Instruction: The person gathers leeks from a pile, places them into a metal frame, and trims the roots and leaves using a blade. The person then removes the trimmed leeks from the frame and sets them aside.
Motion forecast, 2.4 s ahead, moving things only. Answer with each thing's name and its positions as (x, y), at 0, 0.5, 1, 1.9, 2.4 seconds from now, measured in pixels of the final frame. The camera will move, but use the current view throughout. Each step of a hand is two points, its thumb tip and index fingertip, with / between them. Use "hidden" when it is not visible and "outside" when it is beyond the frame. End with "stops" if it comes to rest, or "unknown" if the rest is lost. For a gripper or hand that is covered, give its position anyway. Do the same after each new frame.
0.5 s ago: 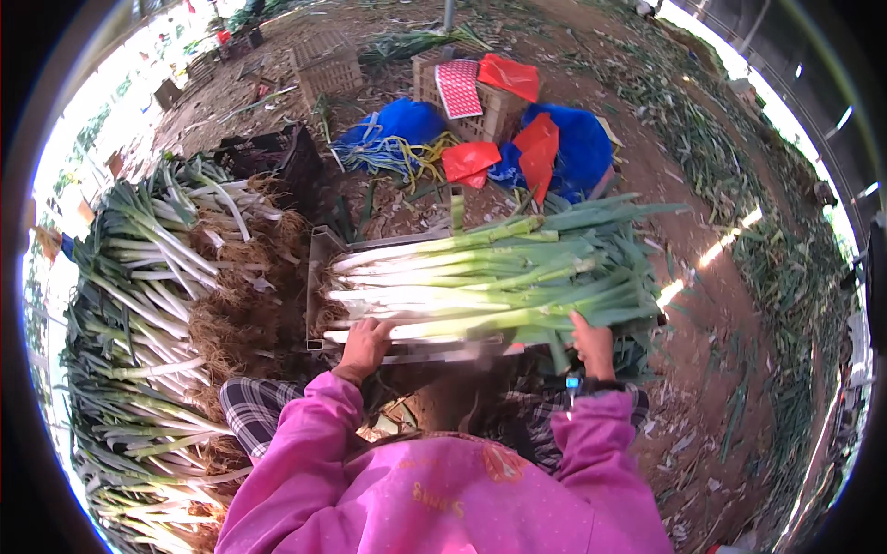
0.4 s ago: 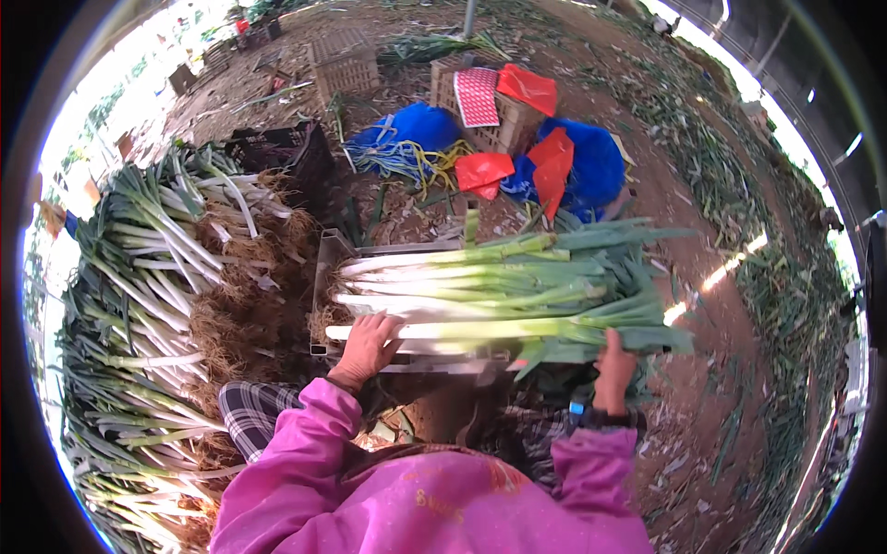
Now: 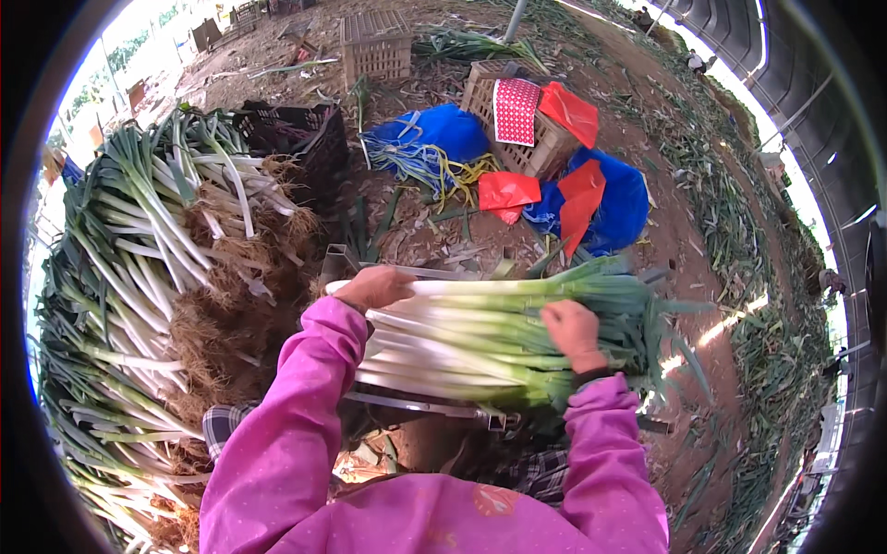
long leek with white stalk and green leaves: (495, 289) (485, 285) (488, 293) (457, 286) (457, 286)
slender curved leek with roots: (230, 166) (230, 166) (230, 166) (212, 158) (154, 189)
left hand: (413, 294)/(414, 276) (424, 283)/(424, 270) (412, 284)/(405, 282) (251, 206)/(247, 209) (177, 248)/(171, 254)
right hand: (547, 307)/(554, 306) (518, 337)/(526, 315) (529, 302)/(531, 290) (512, 340)/(522, 298) (525, 339)/(530, 294)

